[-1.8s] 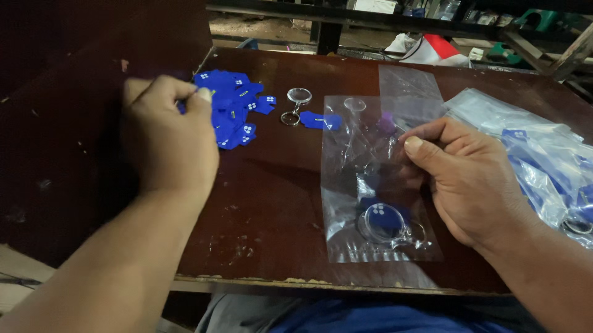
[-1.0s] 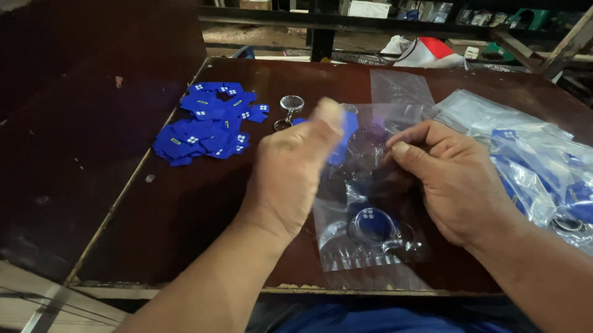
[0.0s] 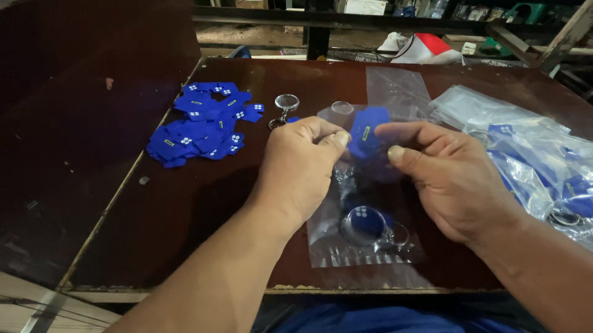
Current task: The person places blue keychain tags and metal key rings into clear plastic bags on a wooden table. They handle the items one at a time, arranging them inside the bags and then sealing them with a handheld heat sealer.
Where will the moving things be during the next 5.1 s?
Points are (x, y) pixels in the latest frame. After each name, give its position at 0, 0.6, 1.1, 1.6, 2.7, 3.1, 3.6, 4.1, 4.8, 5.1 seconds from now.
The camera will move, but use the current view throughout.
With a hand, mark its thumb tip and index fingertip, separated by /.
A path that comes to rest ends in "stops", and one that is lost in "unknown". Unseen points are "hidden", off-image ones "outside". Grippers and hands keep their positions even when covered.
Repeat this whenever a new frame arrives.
clear plastic bag with key ring and tag: (365, 188) (361, 180) (362, 181) (361, 179) (355, 181) stops
blue keychain tag: (367, 133) (413, 114) (412, 120) (428, 114) (412, 122) (416, 122) (426, 79) (404, 71) (405, 71) (395, 71)
left hand: (347, 135)/(353, 144) (340, 127)/(346, 140) (335, 138)/(344, 135) (336, 136)/(339, 136) (336, 135)/(337, 139) (334, 140)/(338, 141) (334, 138)/(339, 138) (334, 131)/(338, 143) (333, 139)/(337, 143) (338, 137)/(337, 144)
right hand: (387, 155)/(377, 132) (414, 133)/(408, 122) (412, 142)/(423, 103) (431, 124)/(430, 122) (420, 127)/(420, 133) (421, 124)/(421, 124) (433, 86)/(439, 75) (413, 77)/(417, 76) (412, 82)/(419, 74) (400, 80)/(410, 79)

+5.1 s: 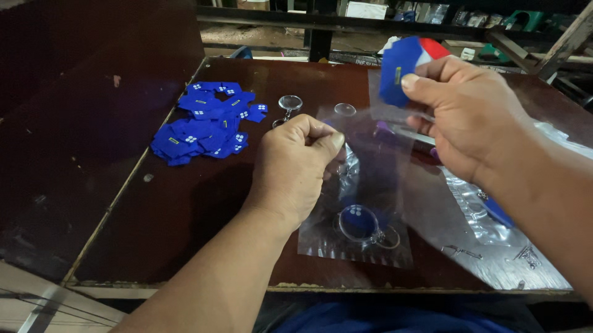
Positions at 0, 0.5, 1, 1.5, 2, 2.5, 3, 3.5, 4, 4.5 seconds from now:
clear plastic bag with key ring and tag: (358, 185) (358, 182) (357, 181) (359, 182) (358, 181) (342, 181) (352, 181) stops
blue keychain tag: (399, 73) (385, 87) (382, 94) (364, 99) (363, 168) (368, 163) (391, 152) (413, 140) (415, 148) (403, 157)
left hand: (342, 137)/(341, 144) (340, 134)/(338, 147) (339, 138)/(339, 143) (342, 141)/(340, 142) (339, 138)/(337, 141) (325, 132)/(323, 137) (332, 137)/(330, 145) (334, 133)/(333, 150) (333, 133)/(334, 147) (337, 133)/(337, 143)
right hand: (404, 83)/(413, 82) (396, 92)/(401, 101) (386, 117)/(380, 113) (397, 101)/(393, 105) (409, 87)/(395, 97) (356, 167)/(351, 164) (395, 139)/(389, 145) (405, 149)/(411, 107) (416, 146)/(420, 109) (408, 134)/(406, 132)

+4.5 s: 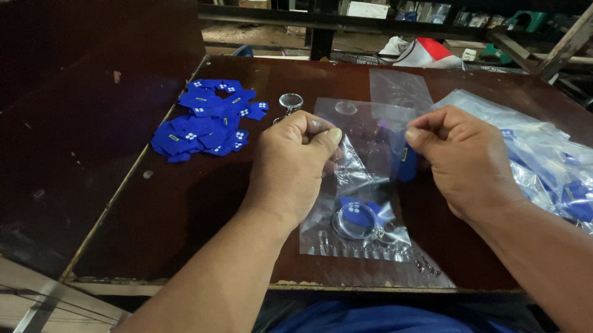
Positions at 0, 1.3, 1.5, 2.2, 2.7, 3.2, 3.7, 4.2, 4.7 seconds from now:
clear plastic bag with key ring and tag: (358, 179) (360, 183) (359, 181) (357, 179) (357, 179) (357, 178) (357, 178) (358, 168) (380, 139)
blue keychain tag: (405, 155) (384, 93) (384, 96) (378, 105) (377, 104) (376, 102) (374, 125) (387, 110) (414, 82)
left hand: (338, 131)/(338, 140) (336, 134)/(334, 140) (334, 137)/(331, 136) (333, 135)/(330, 137) (332, 136)/(329, 138) (333, 134)/(330, 137) (333, 132)/(329, 136) (334, 116)/(330, 127) (361, 163)/(352, 157)
right hand: (410, 133)/(408, 131) (404, 95)/(413, 106) (401, 107)/(412, 109) (394, 123)/(393, 128) (396, 104)/(393, 112) (402, 99)/(391, 111) (389, 113)/(372, 95) (398, 92)/(391, 87) (424, 64)/(426, 44)

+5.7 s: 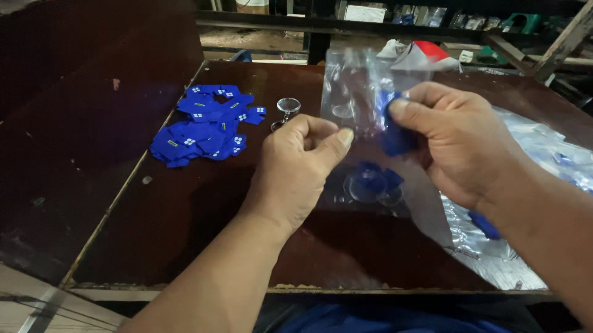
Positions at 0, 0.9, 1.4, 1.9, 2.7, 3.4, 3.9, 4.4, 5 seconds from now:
clear plastic bag with key ring and tag: (369, 137) (350, 135) (352, 157) (328, 155) (361, 118) (366, 116) (359, 138) (360, 154) (365, 153)
blue keychain tag: (394, 125) (365, 144) (361, 165) (329, 165) (349, 139) (340, 142) (340, 163) (346, 172) (346, 171)
left hand: (349, 135)/(340, 139) (327, 122)/(350, 135) (341, 117)/(342, 137) (322, 135)/(314, 128) (334, 136)/(329, 128) (333, 142)/(333, 140) (335, 135)/(328, 155) (337, 135)/(319, 160) (334, 137)/(337, 149)
right hand: (391, 103)/(401, 114) (397, 103)/(389, 113) (381, 115)/(378, 121) (363, 165)/(354, 161) (383, 145)/(381, 126) (374, 157)/(372, 149) (381, 147)/(374, 151) (380, 149)/(372, 129) (411, 133)/(396, 136)

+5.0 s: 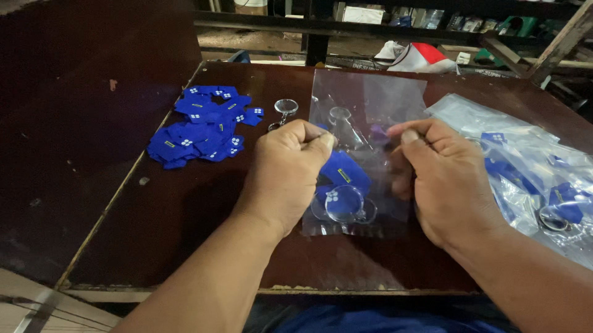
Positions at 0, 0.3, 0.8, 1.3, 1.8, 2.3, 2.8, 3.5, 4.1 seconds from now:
clear plastic bag with key ring and tag: (361, 154) (364, 156) (357, 155) (341, 171) (338, 170) (354, 180) (366, 203) (370, 203) (363, 185)
blue keychain tag: (343, 173) (348, 176) (342, 172) (343, 171) (335, 169) (340, 178) (355, 201) (358, 200) (351, 185)
left hand: (330, 139)/(334, 151) (333, 158)/(339, 143) (335, 142)/(339, 148) (334, 140)/(335, 159) (327, 144)/(320, 161) (328, 155)/(344, 149) (349, 167)/(361, 173) (360, 162)/(353, 179) (344, 145)/(342, 161)
right hand: (407, 135)/(392, 137) (382, 146)/(380, 141) (380, 157)/(385, 108) (363, 162)/(352, 119) (372, 161)/(366, 123) (419, 123)/(389, 126) (377, 141)/(377, 150) (385, 136)/(383, 149) (413, 124)/(387, 132)

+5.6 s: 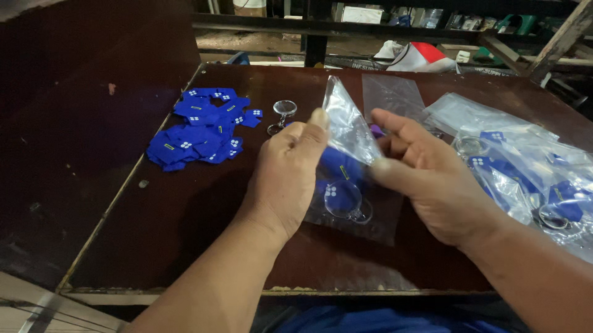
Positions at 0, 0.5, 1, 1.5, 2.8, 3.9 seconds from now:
clear plastic bag with key ring and tag: (354, 168) (347, 161) (361, 164) (370, 198) (368, 170) (386, 213)
blue keychain tag: (342, 168) (349, 171) (359, 171) (370, 201) (360, 169) (377, 208)
left hand: (321, 112)/(308, 159) (326, 131)/(326, 153) (326, 126)/(325, 151) (318, 135)/(323, 140) (353, 137)/(345, 152) (374, 187)/(375, 186)
right hand: (371, 166)/(373, 116) (369, 177)/(365, 120) (376, 153)/(359, 145) (382, 178)/(357, 172) (402, 162)/(380, 148) (389, 144)/(398, 149)

